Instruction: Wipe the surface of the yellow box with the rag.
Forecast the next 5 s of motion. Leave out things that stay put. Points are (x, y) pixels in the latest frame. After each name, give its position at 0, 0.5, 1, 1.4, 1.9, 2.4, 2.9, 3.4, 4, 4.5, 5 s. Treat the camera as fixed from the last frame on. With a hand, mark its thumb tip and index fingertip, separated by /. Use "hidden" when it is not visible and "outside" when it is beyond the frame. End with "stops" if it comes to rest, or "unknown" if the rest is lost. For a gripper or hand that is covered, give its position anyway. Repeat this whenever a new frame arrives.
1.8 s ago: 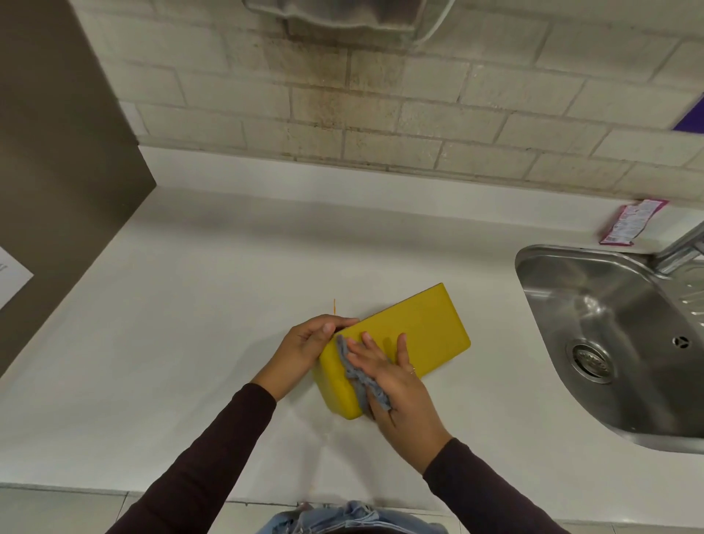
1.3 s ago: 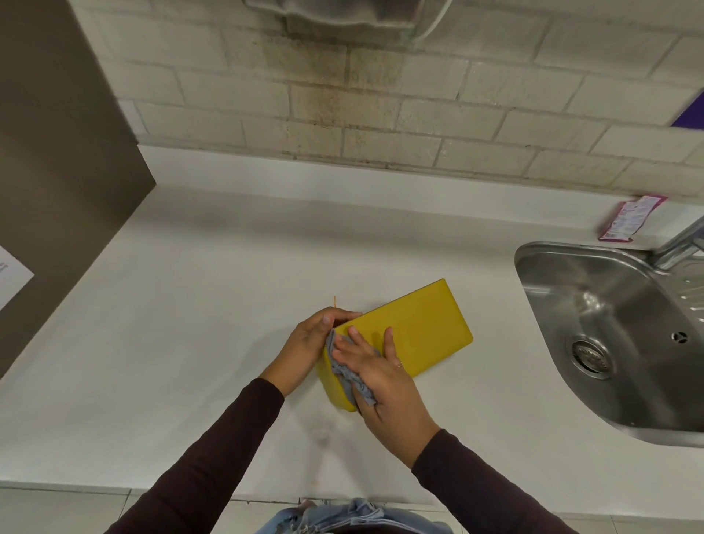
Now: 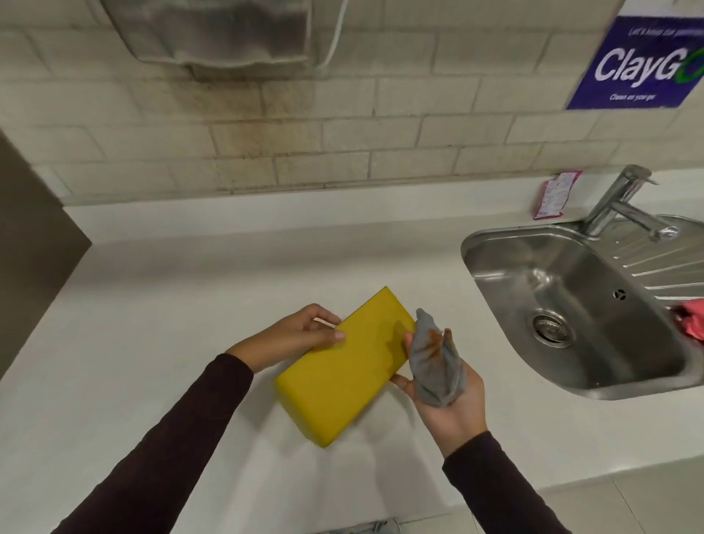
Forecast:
yellow tissue box: (347, 366) (354, 348) (356, 357) (356, 369) (361, 380) (359, 380) (360, 376) (356, 377) (357, 373) stops
grey rag: (436, 360) (447, 375) (458, 348) (416, 330) (410, 324) (396, 325) (415, 324) (395, 309) (375, 337) (383, 344) (393, 344)
left hand: (343, 332)/(343, 325) (346, 299)/(356, 301) (314, 321)/(336, 328) (324, 339)/(342, 338) (331, 351)/(347, 345) (326, 346)/(345, 343) (327, 349)/(346, 341) (326, 346)/(345, 340) (324, 346)/(344, 339) (326, 348)/(345, 340) (329, 349)/(347, 342)
right hand: (446, 346)/(422, 326) (451, 331)/(421, 313) (475, 318)/(449, 319) (415, 301)/(416, 294) (413, 304)/(416, 301) (408, 323)/(392, 295) (407, 326)/(399, 297) (399, 325)/(383, 302) (392, 357)/(370, 335) (401, 361)/(379, 340) (409, 357)/(385, 336)

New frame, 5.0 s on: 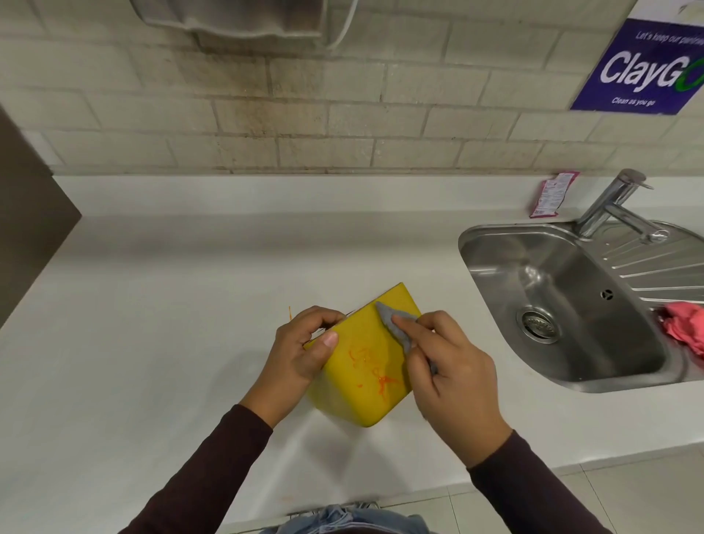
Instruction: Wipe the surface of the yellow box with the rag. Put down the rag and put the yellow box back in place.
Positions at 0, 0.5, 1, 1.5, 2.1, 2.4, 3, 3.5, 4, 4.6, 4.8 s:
yellow tissue box: (365, 356) (365, 354) (367, 360) (367, 356) (370, 342) (356, 339) (378, 339) (403, 322) (381, 353) stops
grey rag: (398, 326) (388, 331) (383, 335) (383, 348) (357, 395) (390, 322) (424, 370) (516, 378) (512, 376) (492, 354) (493, 352)
left hand: (335, 329)/(352, 323) (335, 328)/(351, 324) (343, 332)/(355, 329) (339, 329)/(353, 325) (328, 318)/(346, 322) (326, 316)/(341, 316) (356, 331)/(358, 319) (464, 336)/(408, 298) (476, 374)/(409, 349) (443, 354)/(411, 340) (437, 354)/(416, 335)
right hand: (414, 339)/(390, 319) (408, 346)/(382, 324) (409, 349)/(378, 326) (414, 353)/(381, 343) (382, 388)/(356, 397) (417, 314)/(388, 319) (450, 360)/(428, 369) (537, 360)/(515, 354) (527, 360)/(514, 359) (504, 376)/(497, 355) (488, 376)/(487, 350)

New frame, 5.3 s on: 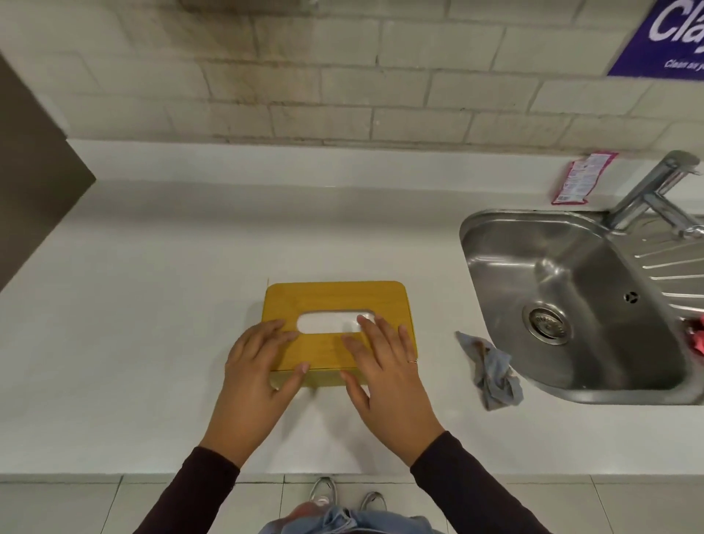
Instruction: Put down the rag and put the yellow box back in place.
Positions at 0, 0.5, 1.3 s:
yellow tissue box: (338, 330) (356, 303) (410, 218)
left hand: (306, 362)/(299, 333) (331, 334)/(332, 301) (392, 230)/(393, 212)
right hand: (345, 369)/(345, 339) (367, 334)/(361, 316) (423, 237)/(421, 222)

